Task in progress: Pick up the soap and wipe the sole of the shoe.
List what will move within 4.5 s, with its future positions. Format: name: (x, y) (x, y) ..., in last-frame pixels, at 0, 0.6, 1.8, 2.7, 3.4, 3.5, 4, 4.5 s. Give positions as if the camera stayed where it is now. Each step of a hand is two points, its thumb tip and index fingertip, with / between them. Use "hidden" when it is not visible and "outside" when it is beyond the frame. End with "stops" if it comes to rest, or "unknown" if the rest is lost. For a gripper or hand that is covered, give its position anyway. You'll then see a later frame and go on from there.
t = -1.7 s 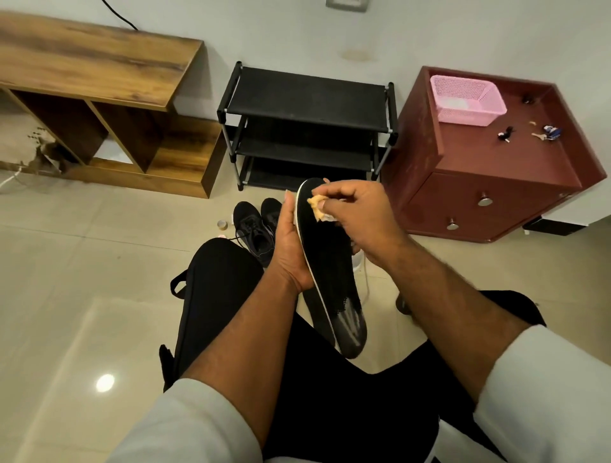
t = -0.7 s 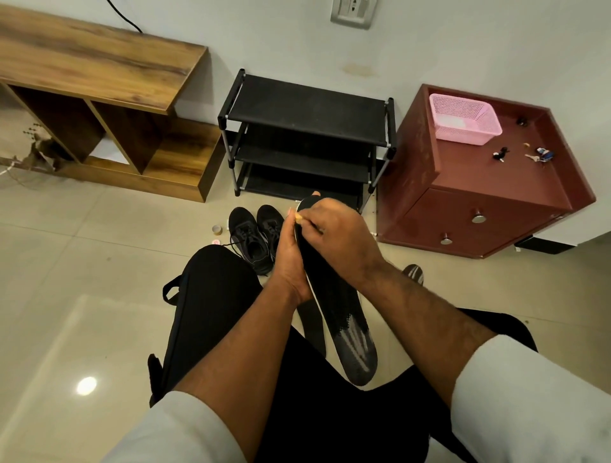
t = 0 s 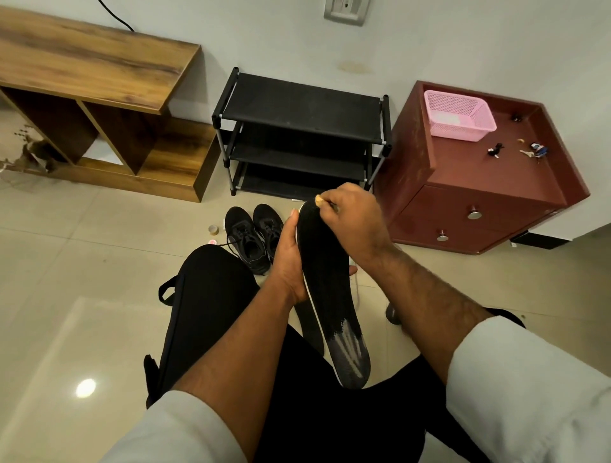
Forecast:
black shoe insole: (330, 289) (330, 290) (325, 288) (315, 279) (303, 242) (297, 240) (304, 248) (300, 243)
small yellow-white soap wipe: (321, 200) (326, 209) (300, 222) (330, 277) (322, 253) (323, 273) (325, 256) (333, 268)
left hand: (294, 213)/(336, 220) (294, 214)/(335, 218) (286, 210)/(327, 216) (268, 206)/(314, 207) (273, 215)/(325, 218) (269, 213)/(320, 214) (271, 217)/(335, 224) (268, 217)/(324, 220)
right hand: (323, 197)/(318, 201) (327, 208)/(327, 218) (301, 222)/(301, 226) (336, 278)/(329, 269) (322, 251)/(319, 247) (322, 271)/(319, 267) (327, 255)/(323, 250) (335, 269)/(331, 261)

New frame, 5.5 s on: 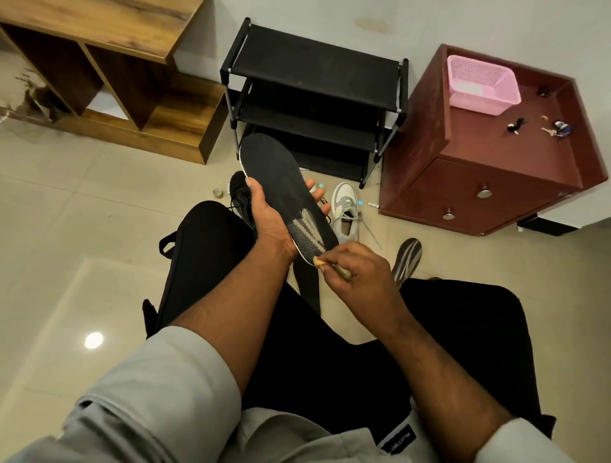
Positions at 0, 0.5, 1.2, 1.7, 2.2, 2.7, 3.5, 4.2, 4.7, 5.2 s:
black shoe insole: (287, 200) (289, 202) (293, 199) (295, 195) (309, 197) (308, 193) (302, 194) (299, 194) (298, 194) (301, 198)
small yellow-white soap wipe: (320, 262) (317, 257) (337, 252) (311, 237) (305, 222) (315, 237) (317, 264) (324, 260) (318, 261) (325, 263)
left hand: (256, 176)/(317, 183) (259, 181)/(319, 186) (263, 178)/(323, 183) (270, 178)/(332, 189) (279, 179)/(337, 193) (276, 172)/(341, 188) (269, 172)/(330, 185) (265, 175)/(330, 184) (266, 174)/(332, 188) (269, 176)/(337, 191)
right hand: (324, 265)/(319, 254) (319, 259)/(315, 248) (337, 253)/(336, 243) (311, 238)/(310, 228) (309, 220)/(305, 218) (317, 238)/(314, 232) (319, 265)/(315, 256) (325, 261)/(322, 252) (319, 265)/(316, 254) (327, 267)/(324, 257)

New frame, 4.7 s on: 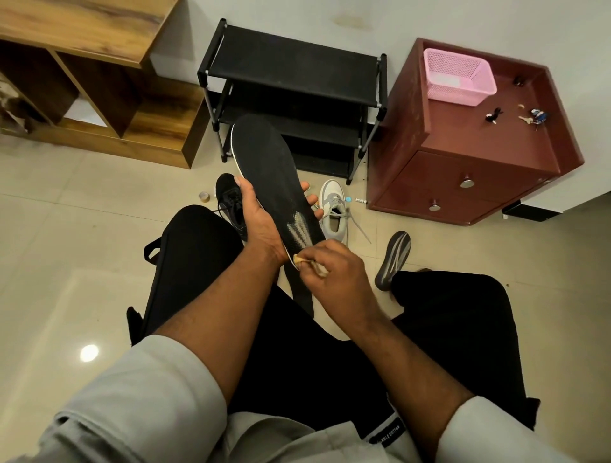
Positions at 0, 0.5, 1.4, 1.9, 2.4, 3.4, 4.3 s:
small yellow-white soap wipe: (300, 259) (307, 260) (313, 260) (316, 261) (309, 256) (327, 252) (308, 252)
left hand: (244, 175)/(311, 185) (247, 177)/(317, 189) (248, 176)/(315, 188) (250, 177)/(315, 188) (252, 176)/(318, 189) (257, 177)/(323, 193) (254, 177)/(318, 189)
right hand: (301, 263)/(298, 252) (309, 264)/(306, 255) (314, 262)/(313, 255) (316, 265)/(314, 255) (309, 260)/(306, 251) (326, 254)/(325, 245) (308, 254)/(306, 243)

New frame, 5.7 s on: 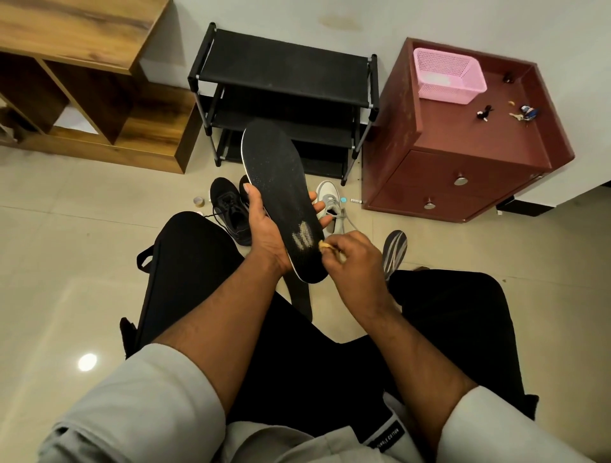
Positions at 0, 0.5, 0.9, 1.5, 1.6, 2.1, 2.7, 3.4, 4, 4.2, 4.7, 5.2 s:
black shoe insole: (286, 200) (286, 200) (290, 200) (289, 201) (291, 201) (293, 202) (294, 202) (304, 199) (306, 198) (300, 201) (304, 201) (305, 203)
small yellow-white soap wipe: (326, 245) (306, 249) (304, 251) (311, 246) (294, 252) (325, 239) (329, 239) (311, 245) (309, 243) stops
left hand: (249, 182)/(316, 192) (253, 183)/(318, 195) (257, 181)/(323, 198) (259, 177)/(321, 195) (260, 178)/(319, 193) (263, 180)/(330, 197) (265, 179)/(333, 203) (277, 178)/(336, 198) (280, 178)/(337, 198) (272, 179)/(333, 199) (279, 179)/(330, 197) (281, 179)/(332, 198)
right hand: (323, 247)/(322, 239) (306, 250)/(304, 242) (301, 252)/(299, 245) (310, 247)/(309, 240) (292, 253)/(290, 246) (325, 238)/(323, 231) (328, 239)/(326, 229) (310, 247)/(306, 239) (308, 245)/(305, 237) (305, 244)/(303, 237) stops

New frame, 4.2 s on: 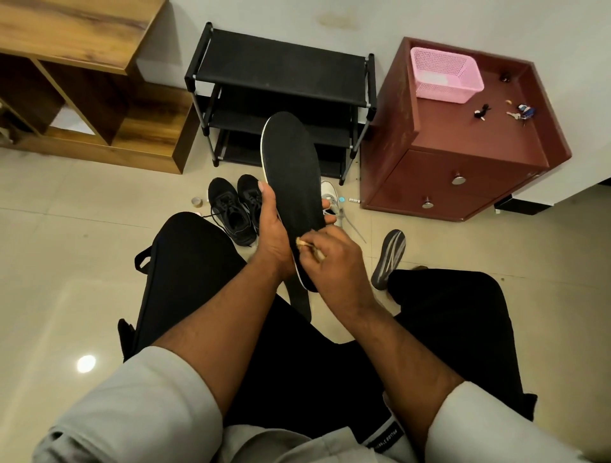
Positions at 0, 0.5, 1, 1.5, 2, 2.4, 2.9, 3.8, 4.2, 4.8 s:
black shoe insole: (297, 201) (301, 201) (303, 203) (302, 205) (306, 207) (291, 212) (293, 218) (297, 220) stops
small yellow-white soap wipe: (303, 242) (299, 246) (302, 245) (301, 246) (341, 242) (329, 237) (328, 239) (315, 233) (302, 236) (307, 227)
left hand: (269, 179)/(331, 199) (276, 179)/(327, 197) (278, 179)/(329, 198) (277, 183)/(325, 200) (276, 178)/(339, 199) (250, 169)/(308, 179) (242, 179)/(312, 184) (252, 180)/(331, 192) (256, 178)/(325, 189) (256, 175)/(330, 190)
right hand: (303, 244)/(300, 237) (297, 248)/(295, 239) (300, 247)/(298, 238) (298, 246)/(296, 237) (338, 231)/(338, 226) (327, 239)/(325, 232) (326, 241)/(324, 233) (314, 234)/(313, 228) (301, 239)/(299, 231) (307, 228)/(304, 221)

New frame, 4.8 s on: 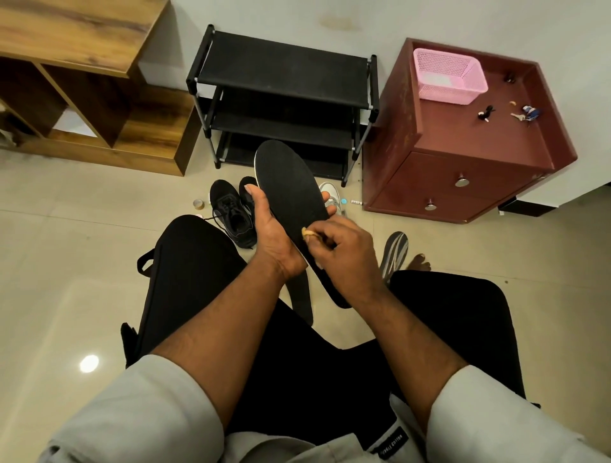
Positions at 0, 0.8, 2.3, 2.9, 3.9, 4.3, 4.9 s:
black shoe insole: (300, 221) (302, 225) (308, 234) (311, 241) (312, 244) (312, 239) (317, 232)
small yellow-white soap wipe: (308, 233) (323, 233) (318, 255) (328, 212) (319, 214) (325, 168) (302, 173)
left hand: (257, 180)/(332, 195) (255, 181)/(334, 200) (268, 183)/(329, 197) (279, 182)/(337, 198) stops
right hand: (309, 233)/(306, 227) (321, 235)/(318, 229) (326, 253)/(314, 252) (343, 208)/(327, 207) (327, 213)/(318, 209) (330, 167)/(327, 162) (308, 174)/(298, 170)

